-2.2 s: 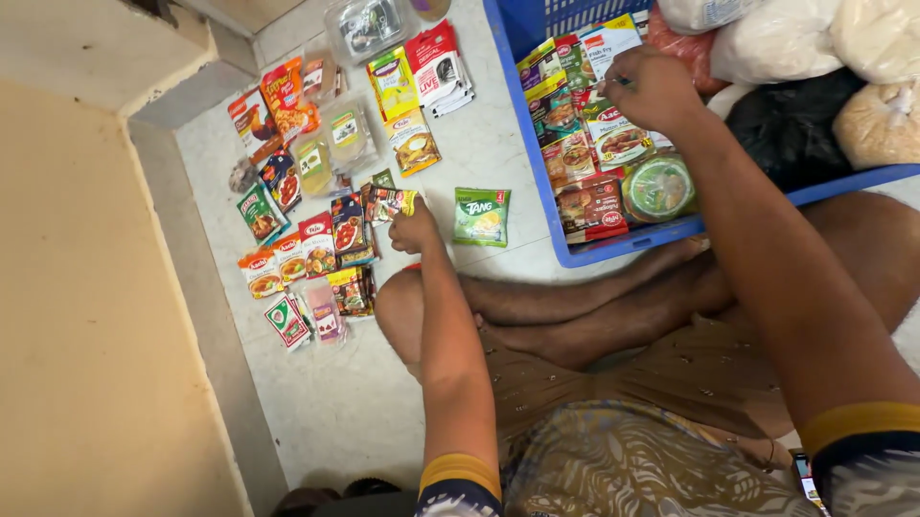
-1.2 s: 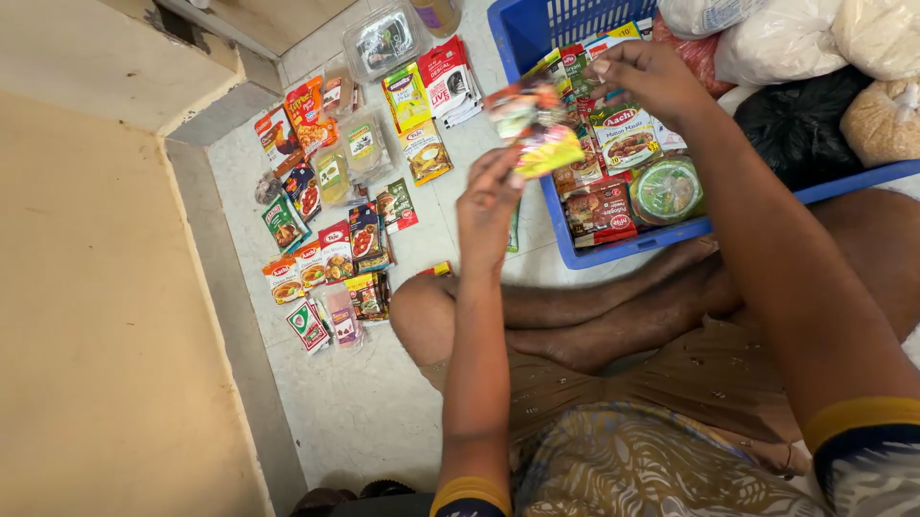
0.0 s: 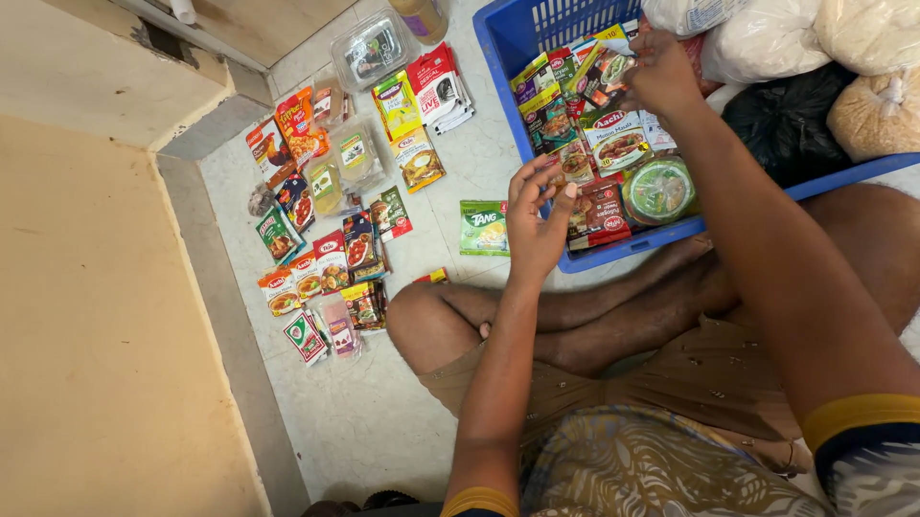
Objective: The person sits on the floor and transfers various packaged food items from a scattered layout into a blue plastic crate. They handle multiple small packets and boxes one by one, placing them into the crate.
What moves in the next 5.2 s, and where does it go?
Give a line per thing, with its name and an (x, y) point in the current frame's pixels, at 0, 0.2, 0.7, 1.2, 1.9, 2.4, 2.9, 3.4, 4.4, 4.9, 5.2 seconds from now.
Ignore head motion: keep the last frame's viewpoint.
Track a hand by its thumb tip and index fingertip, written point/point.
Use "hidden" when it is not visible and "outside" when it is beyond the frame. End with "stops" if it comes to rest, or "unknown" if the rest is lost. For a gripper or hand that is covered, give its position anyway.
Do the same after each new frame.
dark spice packet with yellow top: (601, 76) (593, 91) (588, 102) (579, 113) stops
dark blue masala packet: (361, 243) (361, 243) (361, 243) (361, 243) (342, 241) (374, 221) (574, 69) (610, 86) (634, 96) (627, 81) (618, 90)
left hand: (571, 186)/(561, 168) (572, 186)/(562, 168) (568, 188)/(560, 172) (450, 229)/(433, 222) (398, 228)/(357, 243) (432, 228)/(384, 234) (643, 152)/(586, 103) (664, 176)/(646, 122) (631, 146)/(605, 128) (632, 141)/(607, 125) (546, 174)/(542, 162)
right hand: (627, 75)/(636, 45) (615, 93)/(613, 69) (613, 109)/(619, 101) (624, 88)/(625, 85) (625, 87)/(625, 84) (594, 91)/(599, 84) (650, 34)/(603, 47) (642, 64)/(638, 62) (673, 69)/(667, 42) (618, 144)/(616, 87) (619, 127)/(619, 81)

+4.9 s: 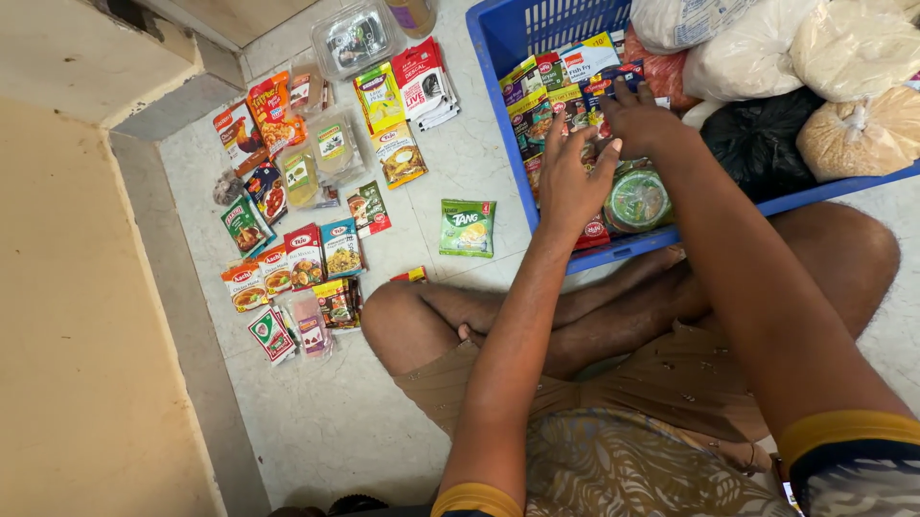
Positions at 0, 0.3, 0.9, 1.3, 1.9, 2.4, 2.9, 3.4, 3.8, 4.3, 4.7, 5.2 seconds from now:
dark blue masala packet: (612, 90) (604, 98) (601, 127) stops
light blue Teju packet: (341, 248) (341, 248) (341, 248) (341, 248) (325, 249) (358, 217) (580, 100) (650, 38) (603, 88) (558, 124) (574, 126) (627, 115)
left hand: (619, 145)/(595, 128) (538, 170)/(533, 160) (452, 240)/(426, 229) (394, 230)/(364, 226) (385, 243)/(346, 253) (417, 235)/(386, 226) (595, 150)/(579, 121) (619, 171)/(595, 148) (614, 166)/(579, 136) (593, 150)/(565, 123) (558, 145)/(571, 140) (568, 139)/(549, 118)
right hand: (601, 150)/(600, 96) (603, 134)/(604, 89) (607, 109)/(607, 96) (600, 99)/(604, 94) (613, 100)/(612, 94) (595, 88)/(603, 83) (599, 99)/(590, 79) (663, 43)/(667, 36) (624, 79)/(624, 71) (610, 110)/(585, 110) (606, 85)/(603, 85) (644, 81)/(652, 75)

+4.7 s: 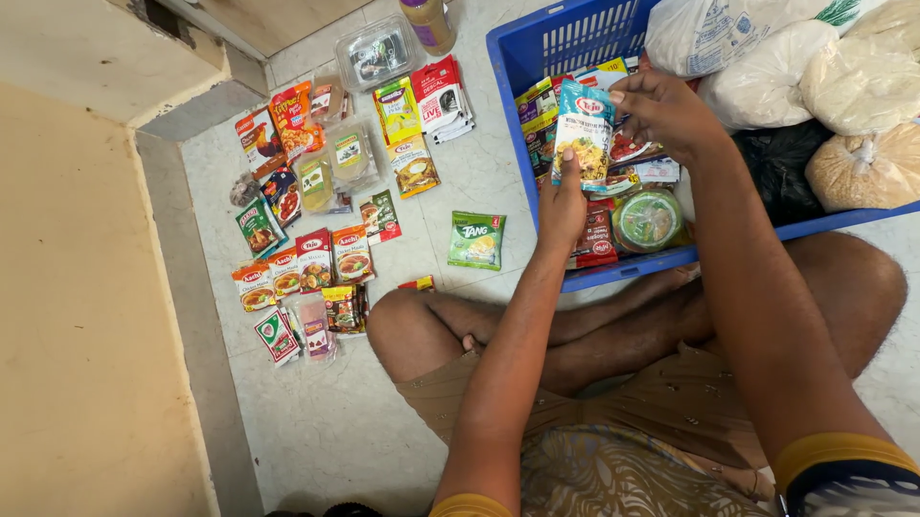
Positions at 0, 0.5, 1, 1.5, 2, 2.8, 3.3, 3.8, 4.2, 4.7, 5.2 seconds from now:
light blue Teju packet: (584, 135) (632, 128) (639, 150) (615, 143) (623, 141) (599, 91) (587, 72) (598, 67) (592, 71) (596, 91) (596, 91)
left hand: (568, 152)/(580, 148) (577, 147)/(560, 127) (582, 150)/(563, 132) (587, 150)/(566, 129) (588, 152)/(565, 132) (593, 149)/(566, 130) (591, 151)/(566, 132) (600, 151)/(570, 130) (591, 148)/(571, 128) (595, 148)/(570, 127) (591, 166)/(592, 143)
right hand: (616, 97)/(613, 97) (653, 96)/(660, 91) (670, 122)/(672, 109) (609, 170)/(610, 115) (623, 167)/(627, 109) (621, 77)/(631, 68) (603, 78)/(611, 51) (568, 113)/(578, 75) (581, 102)/(581, 68) (636, 164)/(618, 122) (605, 171)/(601, 134)

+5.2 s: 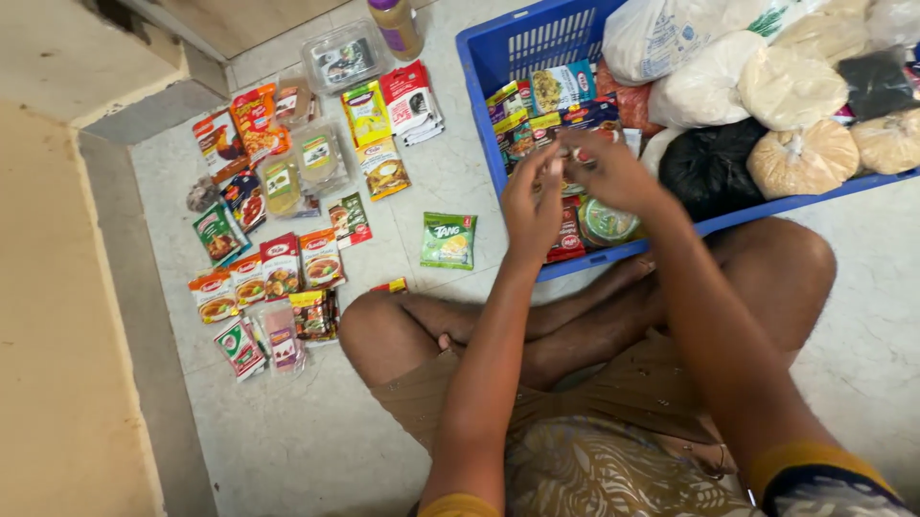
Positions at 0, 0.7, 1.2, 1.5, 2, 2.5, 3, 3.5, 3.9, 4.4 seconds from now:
orange Aachi masala packet: (321, 260) (321, 260) (313, 256) (311, 261) (314, 271) (341, 258) (543, 188) (551, 121) (509, 127) (502, 125)
left hand: (556, 167)/(555, 146) (396, 256)/(396, 258) (335, 275)/(298, 268) (331, 275)/(295, 277) (337, 268)/(289, 283) (364, 271)/(323, 276) (559, 230)/(502, 196) (562, 247)/(542, 231) stops
right hand: (567, 173)/(562, 139) (504, 261)/(522, 260) (505, 257)/(512, 252) (502, 260)/(509, 252) (499, 257)/(505, 251) (497, 258)/(504, 247) (558, 194)/(546, 186) (555, 116)/(553, 114) (525, 124)/(537, 101) (517, 148)/(518, 117)

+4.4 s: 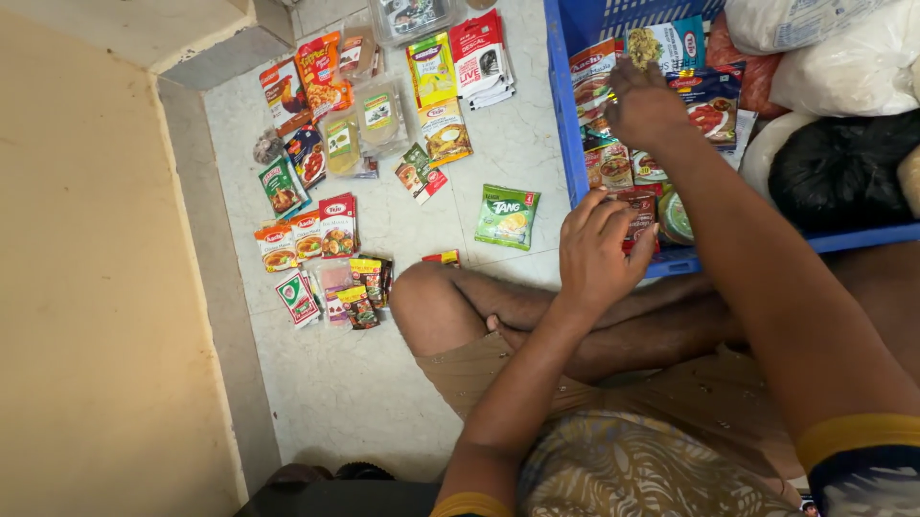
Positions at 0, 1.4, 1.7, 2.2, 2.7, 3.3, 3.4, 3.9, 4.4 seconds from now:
orange-red packet with yellow strip: (443, 257) (443, 257) (447, 247) (454, 229) (551, 173) (595, 159) (597, 160) (613, 128) (624, 170)
left hand: (652, 228)/(634, 210) (435, 246)/(428, 239) (447, 232)/(447, 230) (441, 224)/(432, 211) (500, 183)/(492, 177) (560, 179)/(548, 165) (565, 175)/(557, 169) (563, 175)/(541, 155) (605, 202)/(571, 168)
right hand: (609, 108)/(615, 71) (574, 153)/(588, 125) (582, 164)/(590, 126) (580, 167)/(599, 123) (607, 132)/(591, 112) (612, 138)/(611, 121) (614, 136)/(616, 119) (637, 124)/(632, 112) (644, 161)/(649, 135)

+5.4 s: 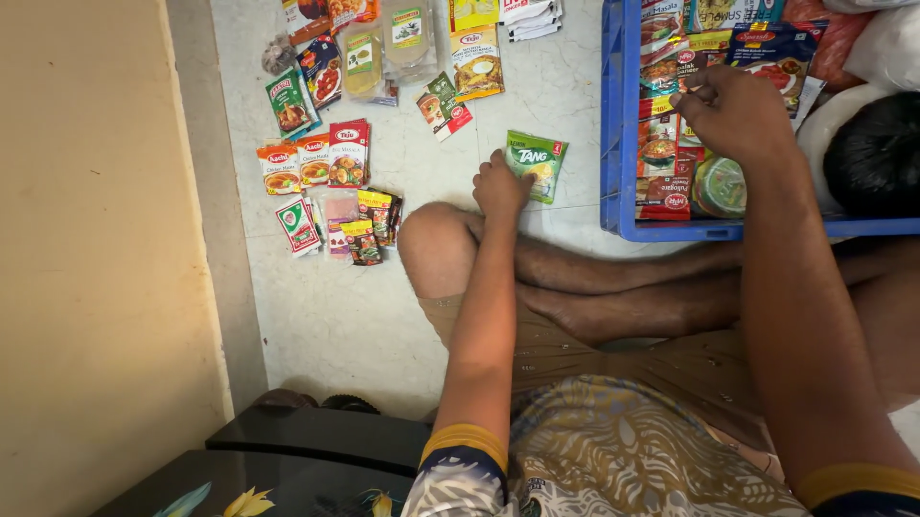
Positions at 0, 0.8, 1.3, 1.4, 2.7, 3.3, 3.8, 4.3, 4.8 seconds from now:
green Tang sachet: (533, 167) (541, 111) (710, 86) (708, 93) (674, 184) stops
green and red biryani masala sachet: (443, 106) (443, 106) (443, 106) (443, 106) (443, 106) (442, 102) (439, 103) (473, 142) (497, 162)
left hand: (534, 179)/(498, 153) (513, 130)/(513, 126) (671, 132)/(647, 94) (670, 136)/(645, 93) (520, 166)/(495, 150) (485, 142)/(459, 122) (491, 143)/(457, 123) (500, 149)/(482, 146) (488, 160)/(465, 144)
right hand: (682, 104)/(697, 86) (684, 74)/(680, 69) (736, 47)/(752, 30) (731, 57)/(759, 33) (682, 89)/(690, 86) (670, 94)/(678, 90) stops

